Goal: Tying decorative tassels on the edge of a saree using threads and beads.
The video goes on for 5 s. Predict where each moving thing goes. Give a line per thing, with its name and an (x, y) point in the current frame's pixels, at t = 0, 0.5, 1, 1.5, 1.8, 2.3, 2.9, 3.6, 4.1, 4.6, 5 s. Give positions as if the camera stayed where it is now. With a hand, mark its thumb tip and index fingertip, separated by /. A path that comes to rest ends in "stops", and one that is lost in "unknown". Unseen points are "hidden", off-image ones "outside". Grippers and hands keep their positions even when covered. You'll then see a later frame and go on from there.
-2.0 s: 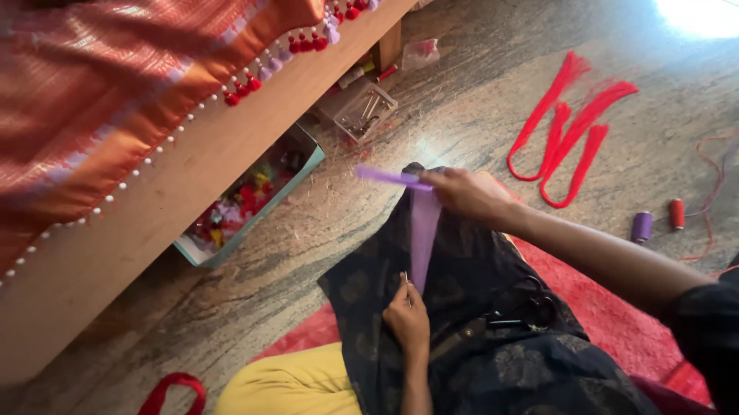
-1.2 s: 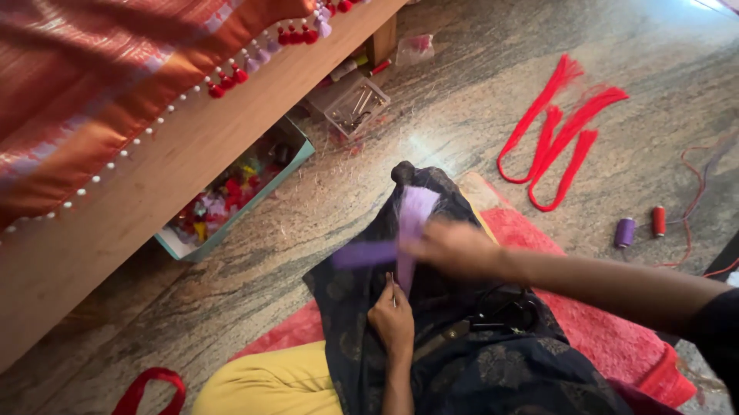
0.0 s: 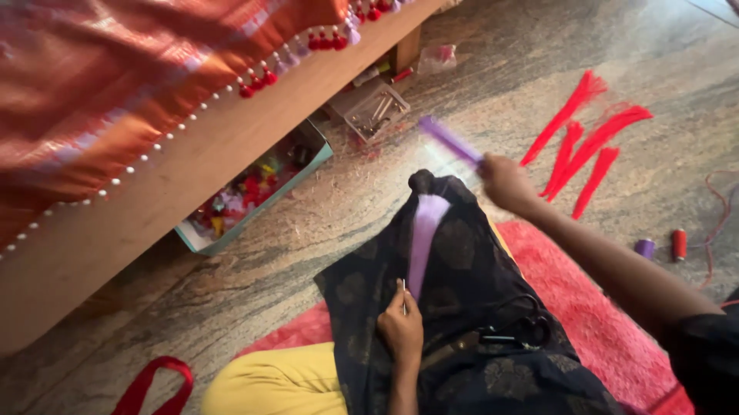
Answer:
purple comb: (453, 143) (485, 280) (444, 294) stops
lavender thread tassel: (424, 240) (423, 253) (383, 235) (403, 99) (415, 122) (373, 164) (325, 157) (321, 165) (328, 166) (322, 178) (355, 162)
sewing needle: (404, 289) (366, 270) hidden hidden hidden hidden hidden hidden hidden hidden (298, 119)
left hand: (405, 291)/(401, 279) (378, 276)/(376, 270) (364, 222)/(366, 220) (311, 174)/(304, 175) (291, 110)/(291, 111) (290, 129)/(293, 130) (286, 130)/(291, 131) (286, 129)/(294, 132) (285, 131)/(287, 135) (287, 133)/(290, 134) (281, 131)/(278, 129)
right hand: (479, 174)/(482, 172) (522, 262)/(506, 256) (352, 204)/(354, 205) (421, 22)/(412, 27) (411, 49)/(401, 57) (336, 127)/(324, 115) (296, 126)/(294, 120) (299, 124)/(294, 119) (296, 133)/(291, 128) (301, 137)/(298, 131) (311, 123)/(312, 121)

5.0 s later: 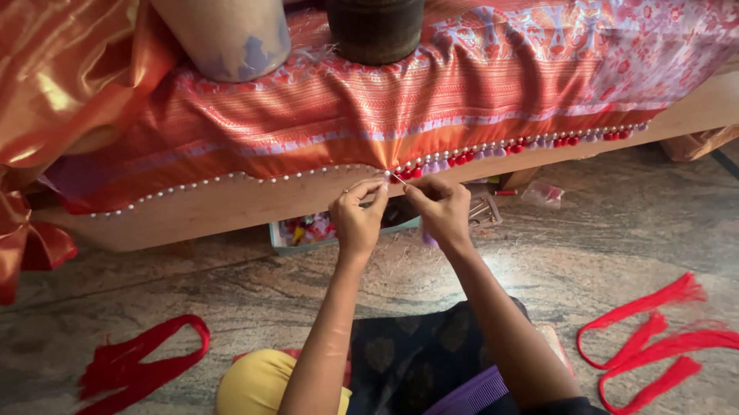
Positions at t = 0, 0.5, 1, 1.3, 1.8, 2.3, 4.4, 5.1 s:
lavender thread tassel: (428, 235) (423, 242) (435, 251) (421, 251) (406, 239) (404, 217) stops
sewing needle: (400, 180) (390, 184) (388, 187) (383, 178) (393, 181) hidden hidden hidden
left hand: (384, 185)/(381, 182) (383, 185)/(383, 185) (385, 188)/(384, 188) (387, 189)/(383, 192) (396, 202)/(392, 201) outside/(518, 389) (470, 363)/(465, 361) (404, 177)/(408, 167)
right hand: (409, 189)/(409, 187) (399, 189)/(400, 191) (394, 189)/(398, 191) (392, 184)/(393, 183) (398, 184)/(396, 169) (391, 179)/(393, 175) (414, 177)/(409, 173) (411, 161)/(412, 157)

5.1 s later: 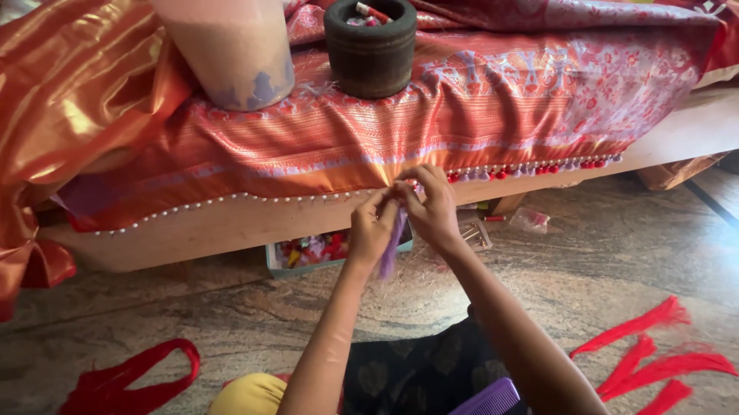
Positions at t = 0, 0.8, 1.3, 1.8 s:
left hand: (396, 199)/(399, 190) (387, 180)/(397, 181) (389, 180)/(401, 177) (396, 176)/(407, 181)
right hand: (402, 185)/(403, 181) (394, 173)/(390, 168) (402, 165)/(398, 161) (404, 162)/(401, 153)

